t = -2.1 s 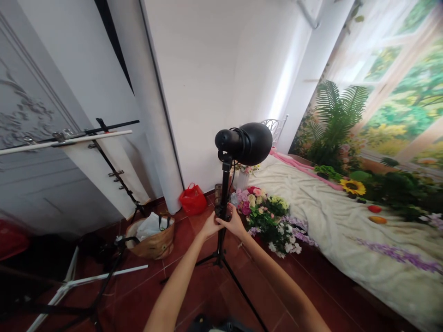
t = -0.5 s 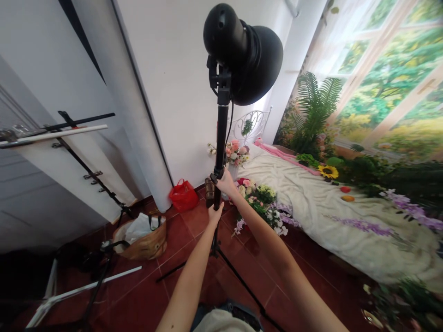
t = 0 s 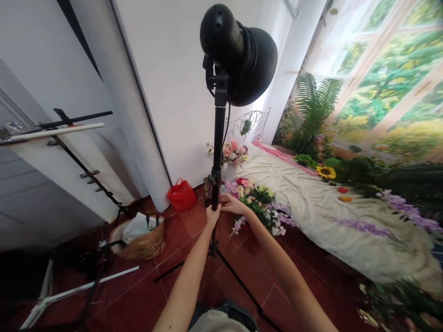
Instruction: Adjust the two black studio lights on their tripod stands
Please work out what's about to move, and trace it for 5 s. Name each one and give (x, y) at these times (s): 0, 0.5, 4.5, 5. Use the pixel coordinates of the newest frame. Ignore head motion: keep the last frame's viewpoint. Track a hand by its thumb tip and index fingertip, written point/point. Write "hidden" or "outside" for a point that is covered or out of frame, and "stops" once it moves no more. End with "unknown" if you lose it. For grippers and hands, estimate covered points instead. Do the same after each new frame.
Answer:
black studio light with dome reflector on tripod: (237, 58) (237, 58) (235, 62) (242, 74)
left hand: (220, 205)/(219, 207) (220, 205)/(219, 207) (215, 204)/(213, 201) (226, 219)/(219, 209)

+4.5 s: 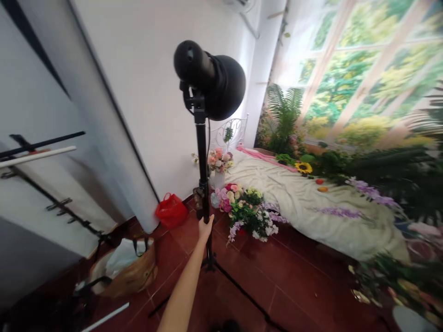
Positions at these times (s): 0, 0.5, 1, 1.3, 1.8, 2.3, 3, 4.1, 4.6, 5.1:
black studio light with dome reflector on tripod: (210, 81) (218, 92) hidden hidden hidden hidden hidden hidden hidden hidden
left hand: (208, 216)/(206, 214) (221, 230)/(213, 220) unknown

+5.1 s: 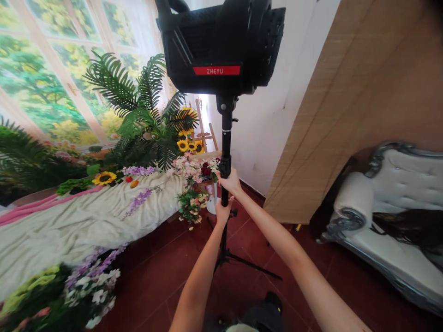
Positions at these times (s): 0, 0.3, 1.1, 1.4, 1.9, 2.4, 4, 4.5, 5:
black LED studio light with red label on tripod: (220, 48) (222, 49) (214, 48) (212, 49) (210, 51) (210, 51) (208, 51) (232, 67) hidden
left hand: (232, 199)/(230, 201) (233, 199)/(231, 205) (230, 200)/(231, 206) (230, 200)/(231, 206) (230, 200)/(231, 205) (230, 200)/(231, 205) (229, 257)/(226, 250) unknown
right hand: (216, 172)/(219, 175) (218, 171)/(221, 174) (241, 221)/(236, 212) (237, 213)/(238, 206) (236, 206)/(236, 207) (237, 210)/(237, 210) (245, 213)/(241, 220) outside unknown

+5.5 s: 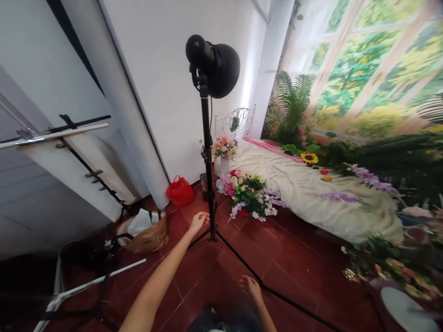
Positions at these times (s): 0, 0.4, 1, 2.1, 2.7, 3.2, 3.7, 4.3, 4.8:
black studio light with dome reflector on tripod: (213, 66) (213, 66) (213, 67) (213, 67) (213, 65) (213, 64) (213, 49) (218, 99) (218, 121)
left hand: (208, 214)/(209, 216) (207, 185)/(205, 182) (215, 155)/(212, 158) stops
right hand: (245, 275)/(244, 278) (224, 221)/(225, 223) unknown

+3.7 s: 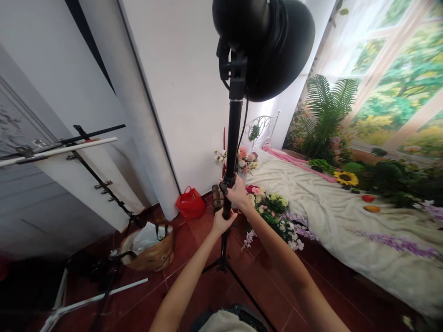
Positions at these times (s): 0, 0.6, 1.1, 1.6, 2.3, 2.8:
black studio light with dome reflector on tripod: (262, 41) (254, 119) (250, 149) stops
left hand: (235, 214)/(233, 213) (232, 231)/(228, 224) stops
right hand: (218, 183)/(223, 181) (220, 207)/(223, 206) (220, 216)/(223, 216) (225, 233)/(227, 218) (235, 218)/(234, 220) (231, 217)/(234, 220)

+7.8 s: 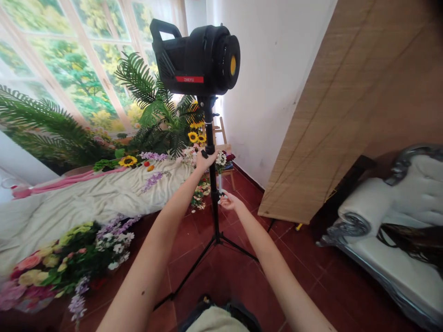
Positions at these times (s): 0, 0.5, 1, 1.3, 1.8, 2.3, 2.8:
black LED studio light with red label on tripod: (197, 62) (197, 59) (197, 61) (200, 76) (202, 126) (203, 126) (204, 128)
left hand: (218, 151)/(214, 156) (217, 150)/(214, 154) (216, 152)/(214, 156) (216, 157)/(214, 160) (217, 176)/(215, 179) stops
right hand: (222, 192)/(225, 196) (221, 199)/(221, 196) (214, 195)/(218, 185) (212, 197)/(217, 192) (212, 198)/(216, 192) (211, 198)/(216, 190) (221, 194)/(224, 191)

